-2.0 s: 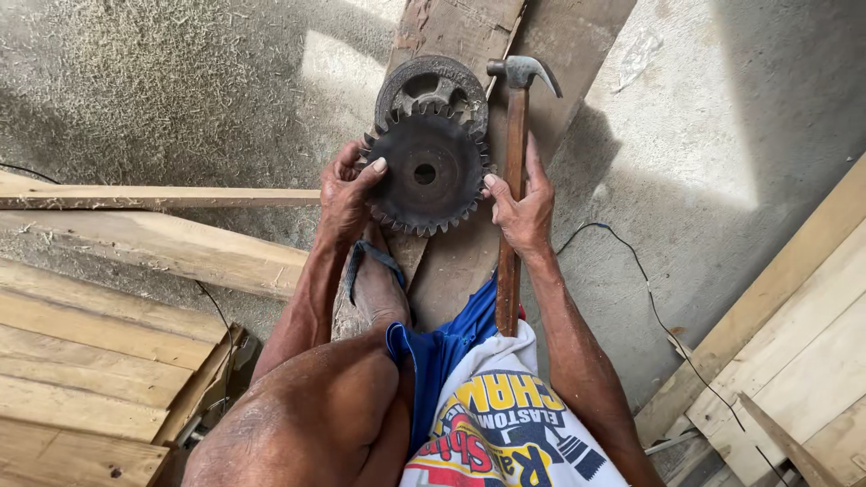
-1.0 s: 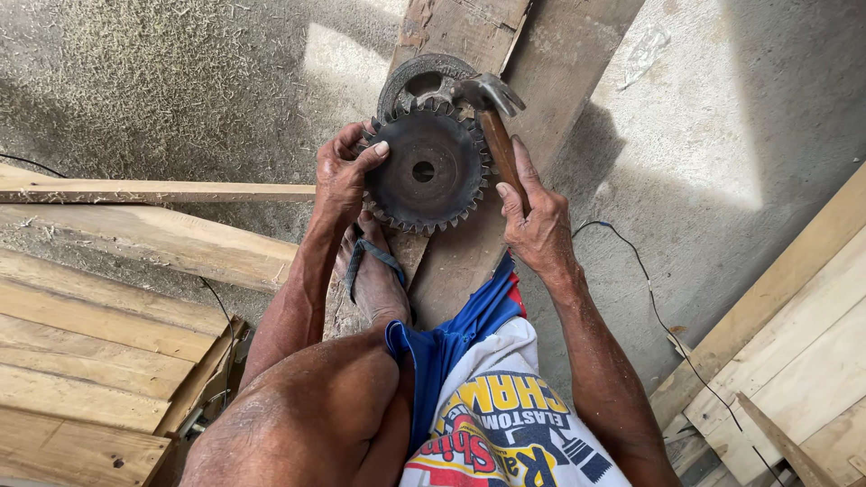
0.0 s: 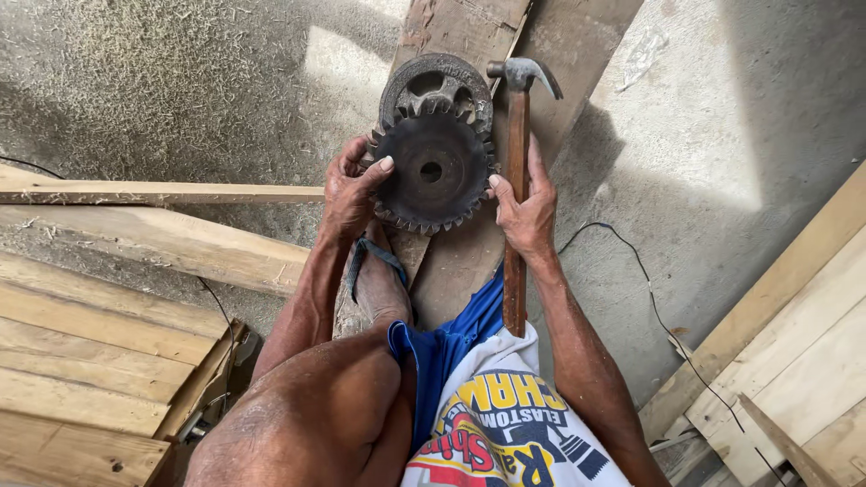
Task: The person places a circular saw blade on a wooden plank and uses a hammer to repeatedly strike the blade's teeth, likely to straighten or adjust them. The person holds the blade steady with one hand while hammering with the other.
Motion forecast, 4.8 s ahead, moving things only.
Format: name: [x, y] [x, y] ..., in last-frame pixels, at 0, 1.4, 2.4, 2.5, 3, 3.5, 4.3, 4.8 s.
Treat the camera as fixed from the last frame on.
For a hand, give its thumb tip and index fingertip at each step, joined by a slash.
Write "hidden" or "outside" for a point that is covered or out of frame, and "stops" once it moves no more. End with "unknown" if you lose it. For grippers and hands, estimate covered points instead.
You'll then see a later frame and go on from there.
claw hammer with wooden handle: [517, 172] [514, 157] [515, 171] [510, 170] [499, 170] [518, 163] [514, 167] [511, 178]
left hand: [388, 160]/[385, 137] [391, 140]/[382, 124] [385, 152]/[376, 134] stops
right hand: [493, 172]/[529, 125] [500, 156]/[522, 110] [505, 186]/[529, 141] [501, 187]/[523, 140] [497, 183]/[517, 136] [491, 162]/[531, 114] [507, 184]/[528, 138] [498, 186]/[519, 137]

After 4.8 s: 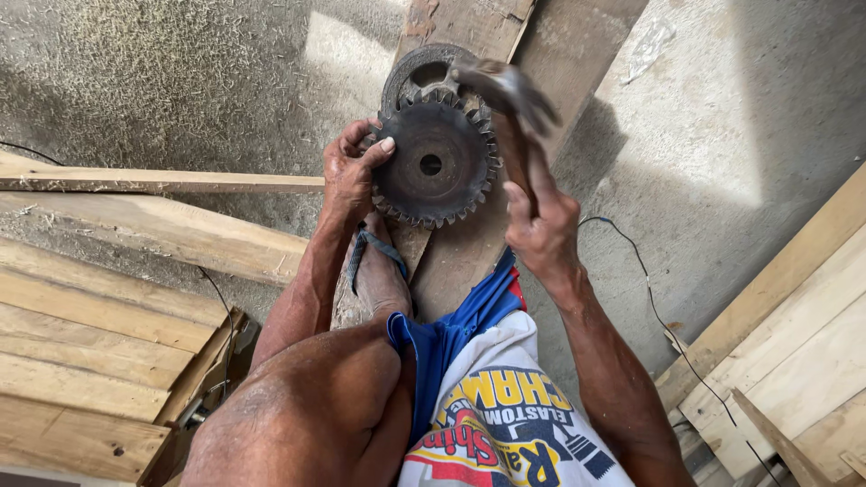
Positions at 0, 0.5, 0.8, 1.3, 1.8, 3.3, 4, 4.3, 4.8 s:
claw hammer with wooden handle: [520, 172] [519, 157] [519, 165] [521, 158] [526, 168] [515, 163] [528, 147] [524, 158] [540, 155]
left hand: [392, 141]/[385, 121] [389, 143]/[386, 125] [393, 145]/[387, 122] [393, 139]/[387, 116] [392, 142]/[386, 118] [393, 140]/[389, 121] [397, 132]/[387, 107] [393, 141]/[375, 108] [465, 192]/[444, 155]
right hand: [505, 180]/[529, 129] [493, 154]/[525, 107] [492, 166]/[530, 120] [512, 178]/[535, 131] [506, 182]/[535, 133] [505, 179]/[528, 131] [517, 156]/[541, 109] [496, 162]/[524, 120] [498, 167]/[546, 115]

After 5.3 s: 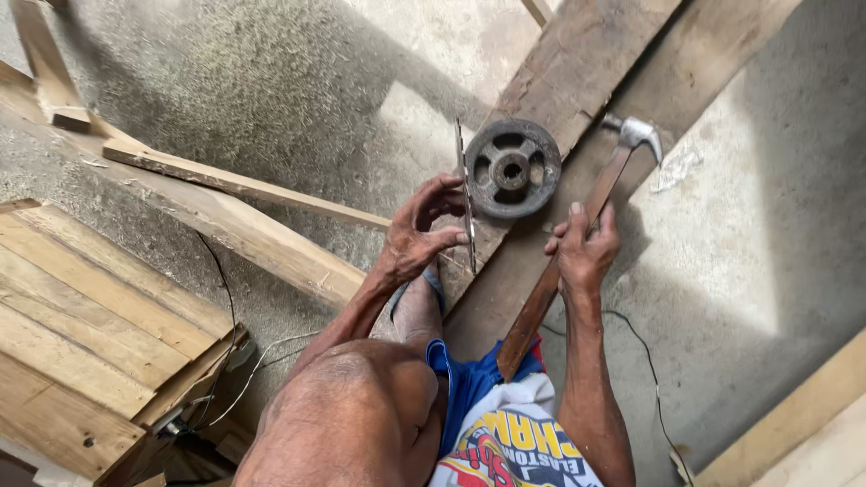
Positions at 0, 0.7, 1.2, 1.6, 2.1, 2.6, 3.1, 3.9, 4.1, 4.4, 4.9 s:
dark circular saw blade: [465, 196] [458, 184] [493, 194] [509, 176] [464, 188] [429, 163] [461, 180] [453, 170] [451, 173] [446, 168] [434, 163]
claw hammer with wooden handle: [579, 227] [563, 216] [563, 216] [563, 216] [563, 216] [563, 216] [563, 216] [563, 216] [563, 216] [563, 216] [556, 221]
left hand: [467, 239]/[459, 180] [420, 204]/[432, 174] [408, 188]/[426, 185] [458, 198]/[461, 182] [448, 181]/[429, 160] [459, 208]/[421, 125] [499, 207]/[462, 132] [465, 196]/[437, 132] [460, 195]/[433, 132] [451, 188]/[426, 125] [434, 174]/[415, 117]
right hand: [576, 199]/[579, 198] [554, 201]/[558, 190] [559, 199]/[558, 196] [565, 206]/[563, 199] [509, 226]/[510, 210] [491, 222]/[501, 180] [515, 201]/[510, 198] [469, 220]/[470, 195] [460, 230]/[466, 202] [537, 220]/[543, 200] [536, 216]/[580, 203]

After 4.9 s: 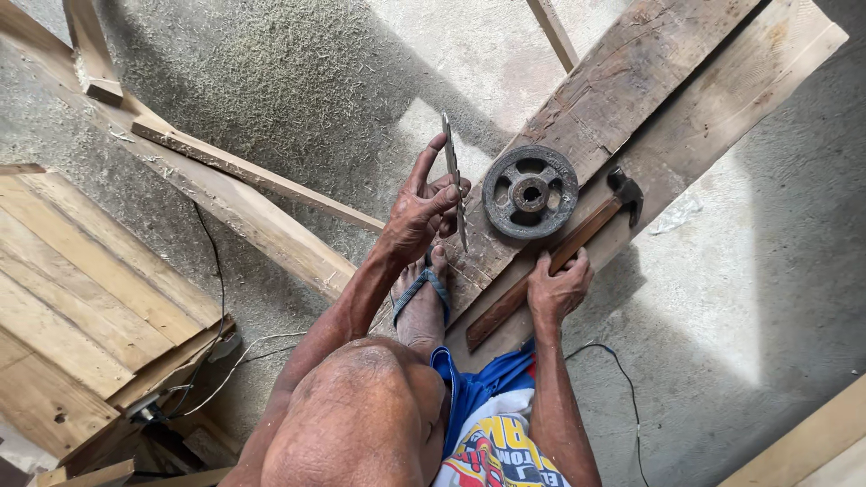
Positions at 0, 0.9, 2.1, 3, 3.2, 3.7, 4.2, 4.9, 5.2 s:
dark circular saw blade: [455, 181] [472, 179] [481, 189] [479, 194] [478, 192] [480, 199] stops
claw hammer with wooden handle: [562, 252] [599, 273] [588, 289] [598, 284] [590, 286] [591, 288] [588, 285] [599, 282] [591, 277]
left hand: [454, 192]/[441, 137] [481, 201]/[458, 136] [513, 228]/[503, 160] [509, 229]/[498, 165] [507, 227]/[497, 167] [508, 236]/[506, 171] [510, 243]/[513, 181] [502, 244]/[512, 185] [493, 242]/[518, 180]
right hand: [543, 244]/[587, 237] [590, 261]/[605, 256] [570, 294]/[593, 278] [583, 288]/[605, 247] [579, 289]/[601, 250] [579, 291]/[605, 256] [575, 292]/[600, 260] [582, 286]/[612, 247] [580, 280]/[602, 240]

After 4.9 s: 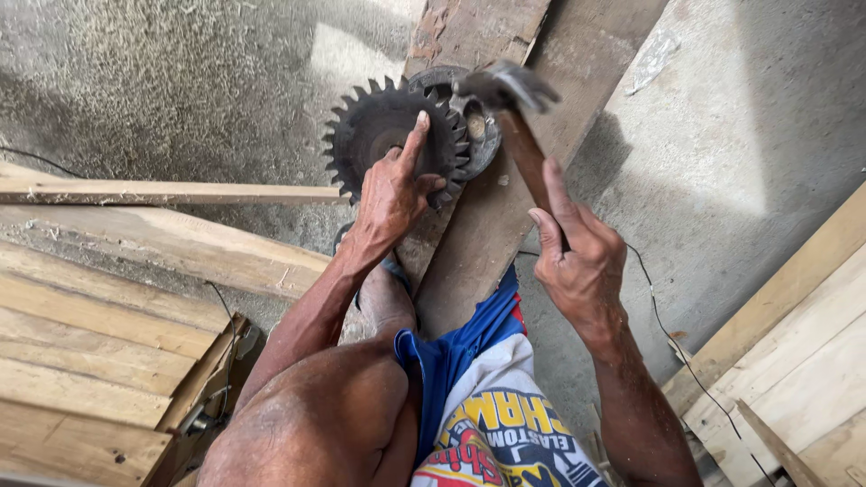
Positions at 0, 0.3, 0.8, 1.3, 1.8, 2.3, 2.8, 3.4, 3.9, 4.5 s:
claw hammer with wooden handle: [547, 206] [540, 198] [540, 207] [542, 203] [547, 214] [529, 196] [501, 171] [498, 170] [539, 190] [549, 213]
left hand: [439, 183]/[424, 113] [429, 184]/[426, 105] [437, 198]/[426, 117] [434, 204]/[431, 124] [426, 201]/[433, 126] [423, 193]/[435, 119] [421, 211]/[428, 125] [434, 195]/[421, 115] [430, 198]/[424, 123] [426, 191]/[425, 117]
right hand: [531, 214]/[550, 161] [531, 202]/[542, 151] [529, 218]/[547, 172] [527, 214]/[545, 164] [526, 214]/[537, 160] [520, 204]/[535, 156] [465, 165]/[485, 135] [461, 165]/[496, 122] [520, 201]/[541, 140] [524, 205]/[536, 148]

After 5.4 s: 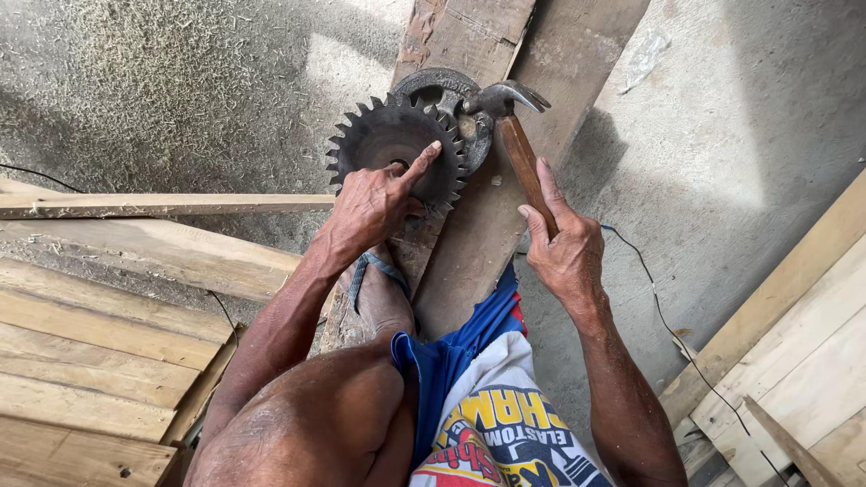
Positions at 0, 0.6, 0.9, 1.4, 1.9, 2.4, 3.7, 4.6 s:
claw hammer with wooden handle: [539, 199] [543, 204] [541, 202] [492, 161] [498, 171] [533, 194] stops
left hand: [419, 209]/[436, 144] [419, 206]/[439, 144] [415, 202]/[440, 143] [434, 221]/[432, 142] [444, 201]/[411, 133] [431, 203]/[411, 135] [421, 210]/[426, 145] [405, 193]/[437, 140]
right hand: [522, 213]/[543, 161] [522, 213]/[531, 154] [524, 203]/[537, 146] [451, 164]/[485, 119] [467, 173]/[498, 130] [514, 207]/[532, 147] [520, 207]/[542, 154] [517, 190]/[534, 129]

